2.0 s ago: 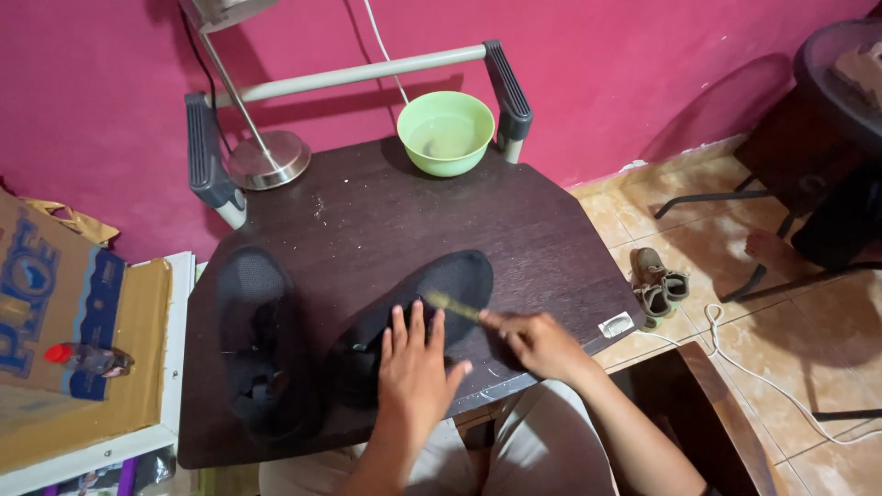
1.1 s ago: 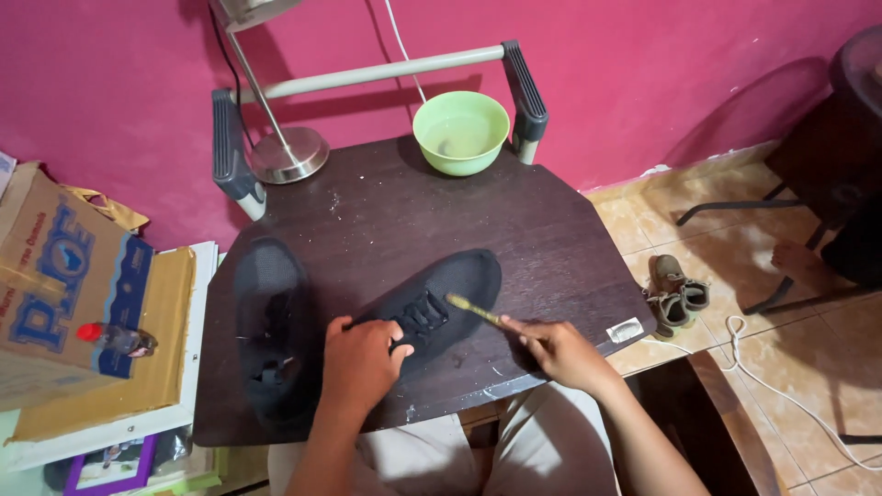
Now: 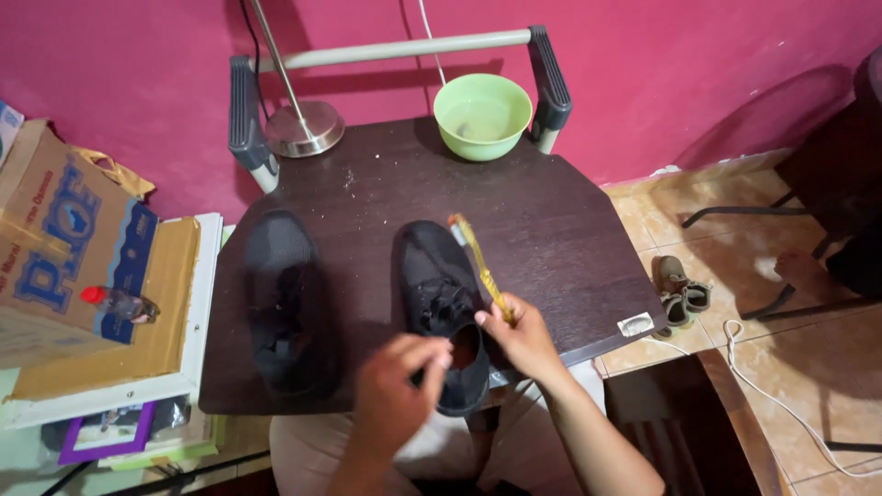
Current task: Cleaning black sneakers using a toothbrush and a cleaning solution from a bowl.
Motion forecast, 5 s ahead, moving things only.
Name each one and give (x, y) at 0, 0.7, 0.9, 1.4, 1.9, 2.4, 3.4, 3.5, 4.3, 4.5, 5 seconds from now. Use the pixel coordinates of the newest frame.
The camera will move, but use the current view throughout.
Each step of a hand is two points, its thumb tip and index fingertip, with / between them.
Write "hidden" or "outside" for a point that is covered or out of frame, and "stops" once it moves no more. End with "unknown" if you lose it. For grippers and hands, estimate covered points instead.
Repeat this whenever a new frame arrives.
yellow toothbrush: (481, 269) (500, 254) (515, 255) (507, 256) (475, 254) (484, 237) (520, 264) (520, 266) (515, 260) stops
left hand: (445, 354)/(450, 348) (427, 319)/(425, 315) (421, 325)/(421, 321) (421, 323)/(421, 318) (435, 306)/(431, 308) (426, 304)/(429, 301) (427, 319)/(432, 312) (426, 319)/(432, 312) (415, 314)/(421, 307) (420, 316)/(422, 307) (425, 336)/(402, 306)
right hand: (479, 315)/(506, 326) (464, 313)/(494, 312) (470, 314)/(502, 313) (467, 315)/(500, 314) (458, 305)/(480, 312) (447, 295)/(475, 290) (466, 307)/(494, 313) (467, 308)/(496, 314) (470, 304)/(494, 311) (474, 302)/(493, 310) (475, 315)/(494, 316)

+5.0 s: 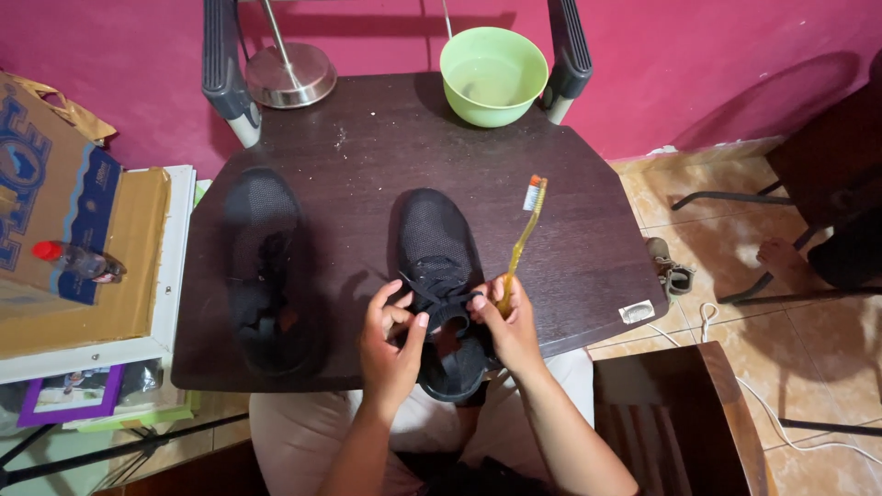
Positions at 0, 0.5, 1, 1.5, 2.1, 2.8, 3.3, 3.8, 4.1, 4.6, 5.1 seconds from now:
black sneaker: (442, 292) (442, 292) (442, 295) (442, 295) (442, 295) (442, 295) (442, 295) (441, 292) (431, 274) (475, 306) (471, 299)
yellow toothbrush: (522, 238) (519, 239) (546, 211) (525, 90) (505, 92) (518, 91) (521, 74) (543, 84) (518, 232) (539, 370) (534, 331)
left hand: (422, 316)/(398, 283) (409, 301)/(394, 277) (428, 309)/(436, 286) (389, 342)/(385, 302) (409, 366)/(402, 325) (414, 367)/(404, 326) (419, 384)/(392, 330) (434, 340)/(422, 349) (388, 305)/(396, 299) (498, 282)/(448, 290) (496, 274)/(443, 284)
right hand: (475, 295)/(495, 297) (474, 296)/(496, 300) (536, 256)/(549, 275) (547, 124)/(550, 124) (531, 94)/(534, 91) (541, 98)/(531, 90) (537, 111)/(537, 86) (552, 127)/(546, 112) (544, 271)/(523, 261) (595, 370)/(562, 358) (601, 347)/(567, 334)

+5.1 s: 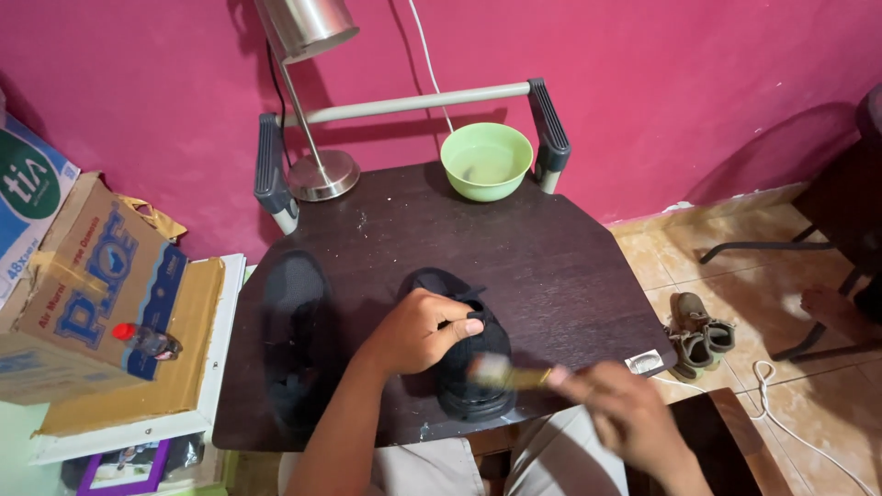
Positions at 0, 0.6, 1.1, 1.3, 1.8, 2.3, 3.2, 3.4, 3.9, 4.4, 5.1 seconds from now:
black sneaker: (466, 349) (481, 329) (488, 327) (487, 327) (485, 323) (464, 331) (468, 334) (476, 340) (478, 345) (488, 347) (487, 354)
yellow toothbrush: (526, 376) (518, 343) (513, 352) (513, 370) (541, 337) (530, 355) (513, 354) (509, 373) (533, 348) (521, 376) (536, 350)
left hand: (480, 321)/(434, 332) (493, 288)/(445, 296) (494, 278)/(458, 291) (497, 282)/(459, 293) (496, 277)/(456, 286) (470, 283)/(481, 299) (484, 289)/(445, 298) (492, 300)/(448, 304) (493, 309)/(450, 310) (504, 313)/(458, 314) (503, 323)/(458, 317)
right hand: (592, 390)/(555, 377) (606, 360)/(549, 338) (601, 359)/(537, 343) (604, 371)/(536, 359) (621, 349)/(573, 331) (593, 352)/(556, 350) (599, 352)/(545, 339) (596, 376)/(536, 359) (608, 367)/(566, 339) (610, 405)/(551, 368) (613, 352)/(567, 337)

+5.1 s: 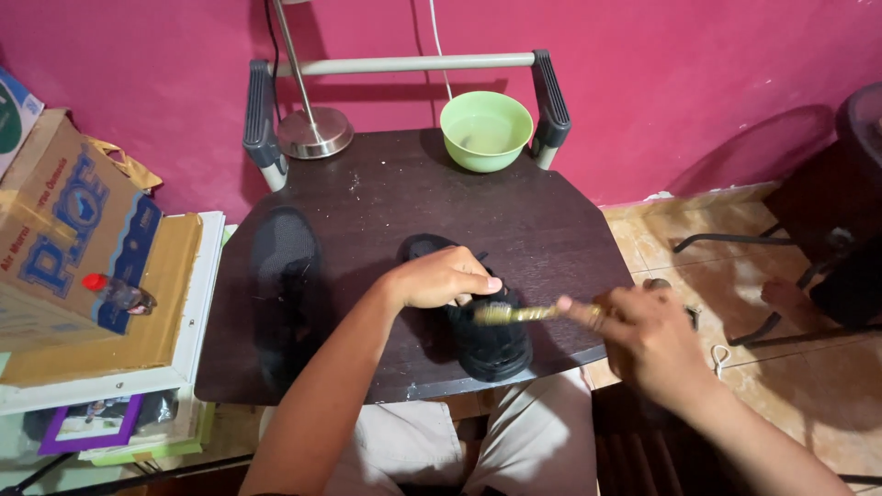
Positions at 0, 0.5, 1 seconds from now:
black sneaker: (480, 317) (456, 314) (446, 316)
yellow toothbrush: (531, 313) (520, 312) (506, 324)
left hand: (500, 286)/(456, 277) (462, 293)/(454, 304) (461, 290)/(444, 310)
right hand: (604, 317)/(562, 301) (577, 311)/(545, 309) (556, 313)/(525, 313)

